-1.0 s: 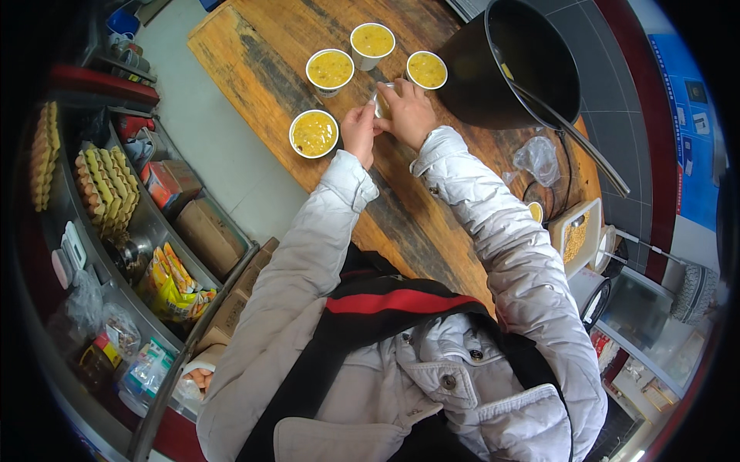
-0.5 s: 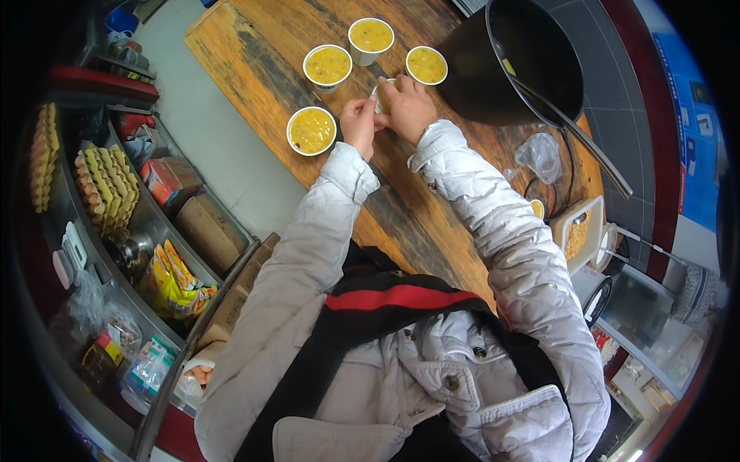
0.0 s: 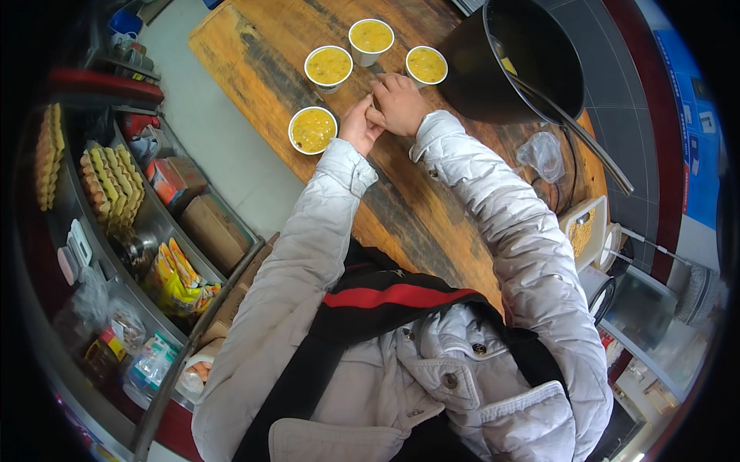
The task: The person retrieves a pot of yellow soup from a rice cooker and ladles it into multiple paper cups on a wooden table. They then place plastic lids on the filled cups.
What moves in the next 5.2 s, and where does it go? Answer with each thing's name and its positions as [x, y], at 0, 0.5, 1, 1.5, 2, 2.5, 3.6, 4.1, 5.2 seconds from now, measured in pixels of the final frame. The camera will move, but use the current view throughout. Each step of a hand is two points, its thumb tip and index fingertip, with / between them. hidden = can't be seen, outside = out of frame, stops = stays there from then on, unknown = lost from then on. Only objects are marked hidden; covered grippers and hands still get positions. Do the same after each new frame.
paper cup of yellow soup with clear lid: [379, 99] [375, 107] [401, 118] [506, 168] [536, 181] [538, 174] [545, 177] stops
long plastic sleeve of cup lids: hidden hidden hidden [565, 110] [565, 110] [565, 110] [524, 157] [475, 219] [457, 249]
left hand: [368, 98]/[375, 98] [384, 122]/[372, 111] [414, 127]/[411, 113] [499, 181]/[503, 157] [522, 186]/[529, 160] [520, 185]/[525, 167] [466, 149]/[453, 149] [408, 229]/[404, 206] [506, 275]/[503, 274]
right hand: [372, 104]/[374, 83] [370, 100]/[369, 85] [388, 130]/[399, 102] [489, 177]/[510, 150] [539, 175]/[549, 165] [531, 176]/[539, 158] [479, 179]/[483, 175] [513, 184]/[526, 178] [467, 244]/[467, 230]

